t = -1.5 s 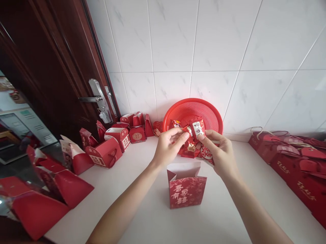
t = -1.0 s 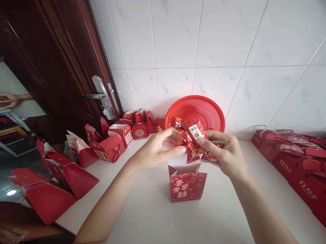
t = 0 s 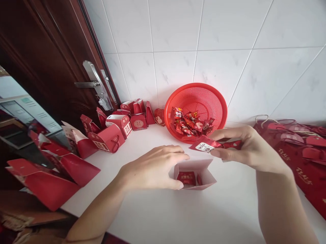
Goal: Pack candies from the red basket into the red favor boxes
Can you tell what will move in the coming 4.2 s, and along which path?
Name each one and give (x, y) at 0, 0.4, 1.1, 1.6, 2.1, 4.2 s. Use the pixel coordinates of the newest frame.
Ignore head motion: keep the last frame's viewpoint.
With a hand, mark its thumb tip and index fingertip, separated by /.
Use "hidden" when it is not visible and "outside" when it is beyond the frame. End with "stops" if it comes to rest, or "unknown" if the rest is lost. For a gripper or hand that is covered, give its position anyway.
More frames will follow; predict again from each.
red floral favor box with white characters: (194, 176) (191, 169) (189, 165) stops
bunch of red and white candy packets: (214, 146) (207, 156) (198, 134) (192, 130) (192, 125) (190, 139)
left hand: (183, 184)/(189, 164) (180, 174)/(189, 157) (184, 158)/(193, 151) (192, 136)/(190, 139) (190, 136)/(187, 139) (189, 153)/(188, 155)
right hand: (211, 153)/(206, 149) (204, 158)/(198, 160) (206, 133)/(204, 122) (195, 128)/(194, 117) (195, 127)/(187, 119) (200, 144)/(197, 134)

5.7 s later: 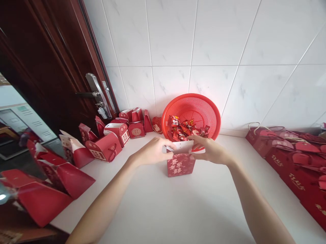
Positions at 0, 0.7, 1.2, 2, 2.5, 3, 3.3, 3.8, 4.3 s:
red floral favor box with white characters: (180, 161) (180, 159) (180, 159) (180, 159) (180, 159) (181, 160) (180, 161) (180, 163) (255, 147)
left hand: (172, 154)/(177, 152) (177, 149)/(180, 143) (178, 148)/(179, 143) (178, 146)/(180, 140) (177, 145)/(180, 141) (177, 145)/(177, 143) (177, 147)/(176, 144) (175, 151)/(175, 151) (189, 181)/(191, 176)
right hand: (190, 156)/(185, 140) (188, 148)/(189, 152) (188, 147)/(185, 150) (186, 144)/(188, 151) (186, 146)/(189, 152) (185, 147)/(187, 152) (184, 149)/(184, 150) (187, 149)/(186, 151) (294, 137)/(284, 137)

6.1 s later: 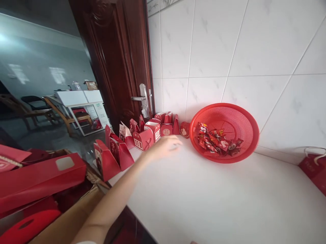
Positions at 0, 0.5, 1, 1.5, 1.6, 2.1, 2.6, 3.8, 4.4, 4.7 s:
red floral favor box with white characters: (121, 153) (124, 154) (156, 155) (207, 178) (206, 178) (203, 179) (198, 179) (202, 181) stops
left hand: (178, 149)/(181, 148) (118, 139)/(123, 141) (163, 135)/(162, 135) (221, 163)/(222, 166) (221, 166)/(223, 166) (220, 162)/(222, 164) (203, 138)/(204, 137) (200, 138)/(204, 137) (211, 141)/(213, 142) (214, 136)/(215, 137)

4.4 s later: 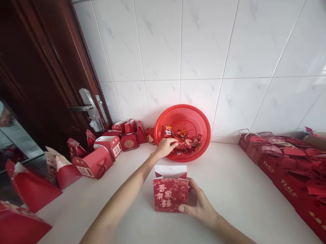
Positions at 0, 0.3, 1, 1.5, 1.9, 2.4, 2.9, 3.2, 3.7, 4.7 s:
red flower-patterned candy packet: (183, 144) (182, 143) (187, 144) (193, 144) (195, 145) (198, 146) (198, 144) (198, 144) (198, 145) (193, 147)
shiny red and gold candy: hidden hidden hidden hidden (175, 144) (166, 134) (166, 133) stops
left hand: (177, 143)/(179, 144) (177, 139)/(179, 139) (177, 147)/(180, 147) (176, 157)/(180, 154) (170, 141)/(171, 141) (163, 134)/(163, 132) (166, 138)/(164, 128) (163, 138)/(165, 131) (171, 148)/(175, 150) (170, 139)/(173, 134)
right hand: (180, 208)/(178, 182) (198, 162)/(191, 164) (187, 141)/(190, 144) (195, 140)/(196, 141) (195, 141)/(197, 143) (195, 140)/(198, 143) (196, 140)/(199, 142) (196, 140)/(199, 142) (194, 141)/(197, 143) (190, 145)/(194, 146)

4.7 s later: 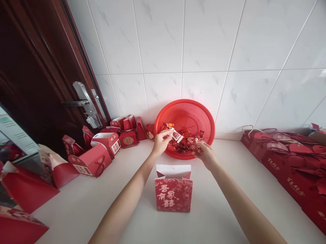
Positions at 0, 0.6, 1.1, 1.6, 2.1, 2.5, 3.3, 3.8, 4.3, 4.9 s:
red flower-patterned candy packet: (196, 144) (198, 137) (201, 137) (200, 138) (202, 136) (202, 137) (204, 137) stops
white and red CANDY packet: (176, 136) (185, 137) (186, 135) (185, 137) (187, 134) (187, 135) (189, 136) (188, 138) (187, 140) (187, 141)
left hand: (171, 136)/(174, 131) (182, 135)/(186, 129) (182, 133)/(185, 124) (184, 136)/(183, 127) (189, 140)/(189, 124) (188, 142)/(182, 118) (188, 143)/(181, 126) (185, 137)/(183, 124) (184, 138)/(189, 131) (184, 139)/(189, 132)
right hand: (193, 142)/(196, 143) (190, 142)/(191, 137) (192, 143)/(193, 137) (192, 145)/(193, 139) stops

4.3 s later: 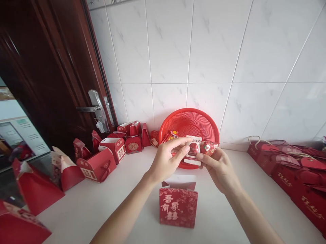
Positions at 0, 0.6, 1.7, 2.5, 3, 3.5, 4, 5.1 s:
red flower-patterned candy packet: (208, 148) (209, 149) (210, 153) stops
right hand: (197, 153)/(199, 149) (197, 155)/(199, 149) (205, 147)/(203, 149) (202, 147)/(200, 143) (199, 152)/(200, 141) (199, 153)/(200, 140) (197, 156)/(201, 140) (197, 158)/(201, 140)

